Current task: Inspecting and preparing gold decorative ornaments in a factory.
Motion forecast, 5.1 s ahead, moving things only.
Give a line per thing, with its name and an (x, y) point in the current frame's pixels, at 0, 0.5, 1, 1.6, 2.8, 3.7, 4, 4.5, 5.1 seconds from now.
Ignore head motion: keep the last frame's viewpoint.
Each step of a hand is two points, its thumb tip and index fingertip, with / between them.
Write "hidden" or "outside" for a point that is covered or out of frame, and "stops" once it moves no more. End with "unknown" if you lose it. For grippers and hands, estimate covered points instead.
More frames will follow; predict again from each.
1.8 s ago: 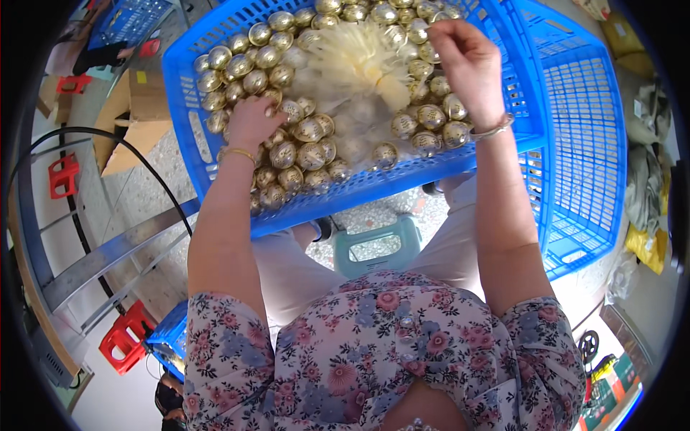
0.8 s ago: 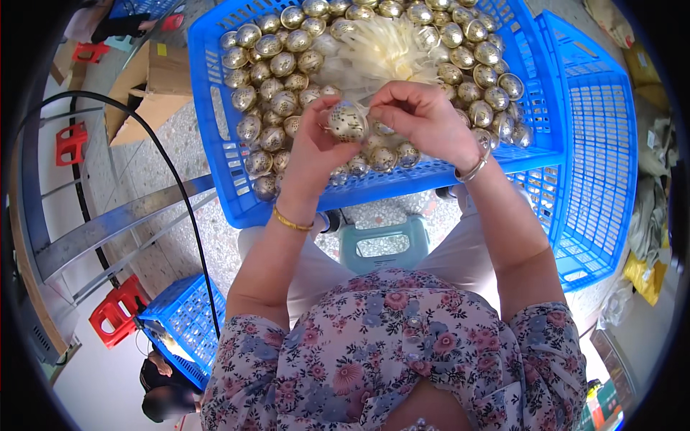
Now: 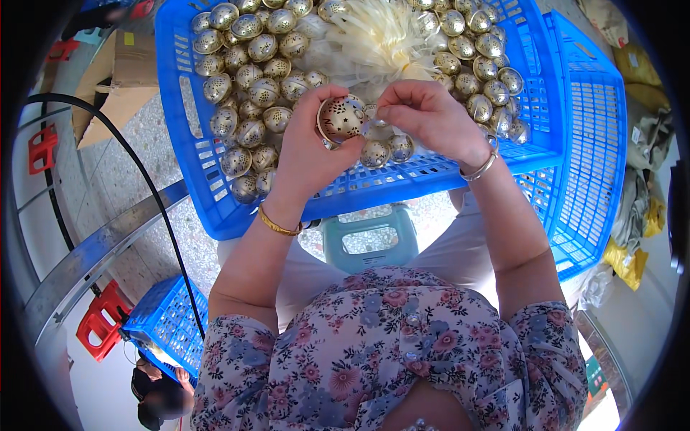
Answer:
gold perforated ball ornament: (341, 119) (342, 120) (341, 108) (325, 82) (324, 99) (320, 94) (320, 94) (327, 132) (298, 127)
sheer cream ribbon strip: (374, 119) (364, 115) (363, 107) (337, 91) (346, 100) (337, 96) (335, 95) (330, 102) (292, 117)
left hand: (358, 141)/(345, 94) (357, 140)/(346, 99) (355, 130)/(350, 94) (326, 104)/(328, 89) (339, 111)/(332, 76) (335, 107)/(336, 88) (326, 107)/(331, 97) (313, 97)/(314, 94) (261, 83)/(264, 80)
right hand: (382, 112)/(379, 114) (372, 122)/(370, 123) (370, 117)/(370, 116) (345, 99)/(347, 94) (354, 98)/(351, 96) (346, 98)/(344, 99) (342, 102)/(340, 104) (346, 102)/(339, 101) (316, 117)/(308, 119)

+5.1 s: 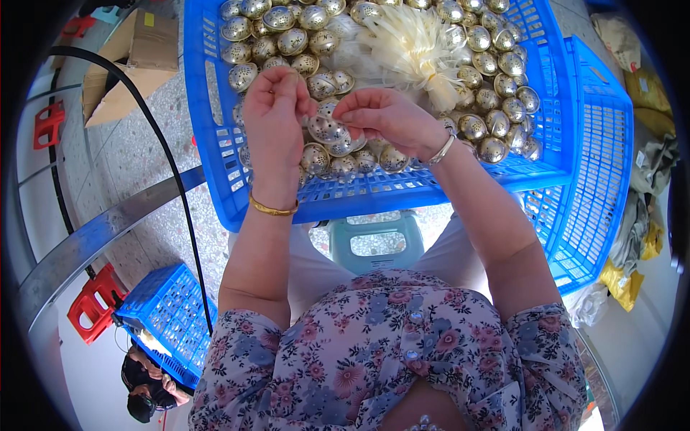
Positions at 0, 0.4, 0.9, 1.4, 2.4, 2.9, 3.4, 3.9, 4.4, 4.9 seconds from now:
gold perforated ball ornament: (327, 125) (338, 139) (342, 137) (341, 136) (343, 135) (343, 135) (340, 136) (341, 137) (340, 136) (318, 85)
sheer cream ribbon strip: (321, 114) (325, 123) (327, 103) (334, 96) (341, 101) (343, 103) (342, 104) (344, 104) (344, 102) (335, 113)
left hand: (294, 76)/(298, 73) (319, 96)/(318, 92) (311, 90)/(309, 82) (324, 93)/(321, 80) (334, 98)/(326, 84) (335, 100)/(332, 89) (337, 99)/(330, 91) (338, 102)/(336, 93) (340, 99)/(346, 100) (317, 108)/(320, 101)
right hand: (345, 117)/(335, 118) (347, 127)/(329, 126) (334, 106)/(329, 116) (338, 95)/(329, 106) (349, 106)/(341, 98) (354, 108)/(352, 101) (353, 109)/(348, 102) (357, 106)/(358, 101) (348, 106)/(346, 111) (340, 121)/(341, 122)

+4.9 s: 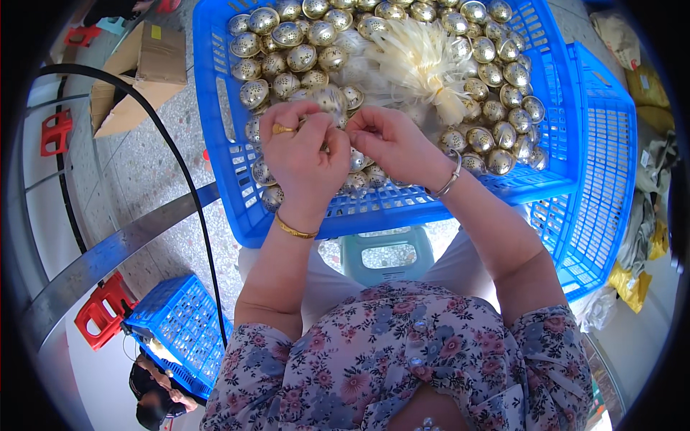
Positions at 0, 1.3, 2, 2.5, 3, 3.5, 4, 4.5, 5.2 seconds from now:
gold perforated ball ornament: (329, 105) (350, 154) (355, 152) (354, 155) (352, 155) (353, 156) (355, 152) stops
sheer cream ribbon strip: (346, 131) (344, 121) (353, 120) (359, 117) (357, 116) (360, 118) (360, 118) (358, 114) (351, 124)
left hand: (329, 127)/(332, 121) (329, 115)/(327, 110) (347, 126)/(346, 120) (358, 121)/(362, 123) (353, 121)/(356, 121) (358, 128)/(359, 118) (352, 125)/(353, 115) (347, 123)/(346, 116) (344, 122)/(340, 108)
right hand: (351, 139)/(352, 140) (355, 131)/(336, 106) (367, 127)/(369, 123) (374, 119)/(375, 114) (374, 126)/(371, 119) (373, 119)/(376, 113) (371, 121)/(373, 115) (378, 113)/(379, 109) (361, 137)/(356, 123)

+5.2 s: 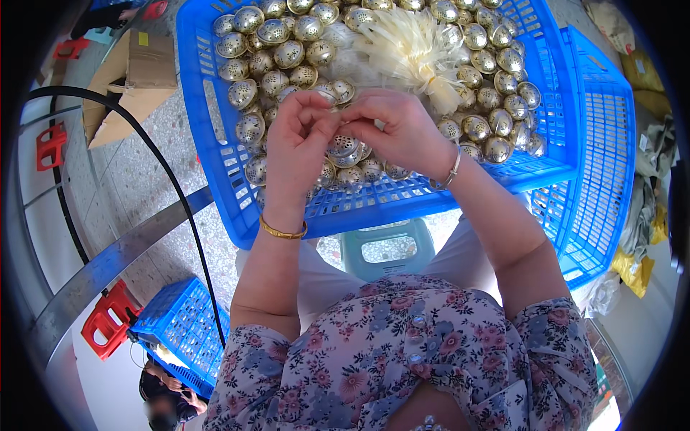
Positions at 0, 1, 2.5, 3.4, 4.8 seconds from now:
gold perforated ball ornament: (343, 143) (334, 114) hidden hidden hidden
left hand: (333, 117)/(327, 103) (328, 115)/(317, 101) (281, 94)/(280, 88) (322, 93)/(322, 84) (363, 144)/(360, 137)
right hand: (350, 131)/(344, 117) (370, 124)/(374, 120) (565, 108)/(564, 97) (398, 62)/(397, 61) (483, 42)/(476, 49)

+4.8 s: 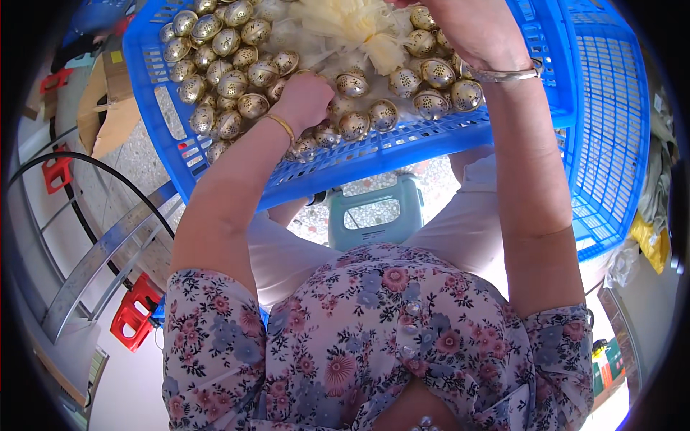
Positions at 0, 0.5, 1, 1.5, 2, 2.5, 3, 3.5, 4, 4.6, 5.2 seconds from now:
sheer cream ribbon strip: hidden (340, 8) outside outside (311, 35) (314, 27) (294, 51) (291, 116) (295, 90) (319, 45) (285, 84)
small gold ornament piece: hidden (292, 80) (259, 88) hidden hidden hidden hidden hidden hidden hidden hidden
gold perforated ball ornament: hidden hidden hidden hidden hidden hidden hidden hidden hidden (278, 86) (263, 107)
left hand: (325, 109)/(322, 103) (310, 81)/(323, 81) (264, 90)/(276, 71) (102, 22)/(86, 34) (118, 52)/(121, 48) (108, 103)/(111, 100) (216, 36)/(239, 66) (282, 109)/(291, 124) (267, 86)/(261, 80) (281, 82)/(270, 65) (298, 110)/(258, 87)
right hand: outside outside outside outside/(349, 1) (323, 43)/(321, 45) (325, 34)/(323, 38) (308, 56)/(305, 58) (300, 122)/(296, 109) (310, 89)/(306, 83) (326, 41)/(329, 38) (290, 82)/(289, 87)

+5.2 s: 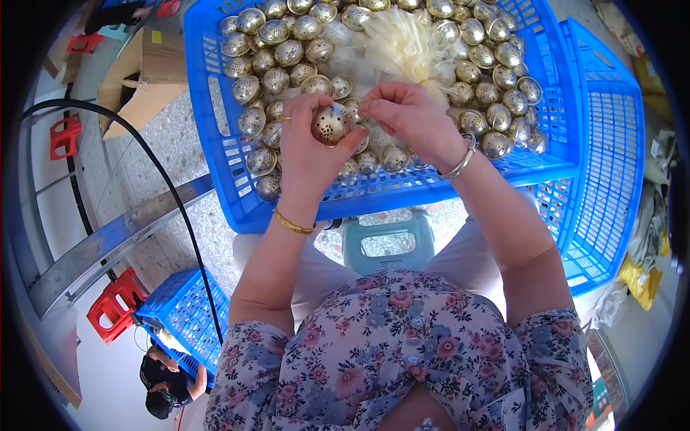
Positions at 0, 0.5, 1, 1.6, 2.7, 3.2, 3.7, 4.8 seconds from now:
sheer cream ribbon strip: (359, 108) (353, 110) (357, 111) (347, 112) (370, 108) (352, 115) (364, 73) (362, 96)
gold perforated ball ornament: (332, 123) (337, 118) (344, 119) (347, 135) (358, 104) (340, 141) (350, 119) (348, 140)
left hand: (363, 134)/(333, 103) (356, 126)/(332, 93) (357, 128)/(353, 99) (337, 104)/(342, 103) (375, 126)/(365, 113) (341, 106)/(345, 116) (292, 85)/(308, 83) (348, 105)/(350, 93)
right hand: (365, 106)/(361, 111) (359, 108)/(356, 113) (360, 112)/(357, 115) (360, 115)/(353, 119) (381, 78)/(366, 77) (357, 128)/(344, 120) (354, 104)/(349, 119) (352, 133)/(354, 134)

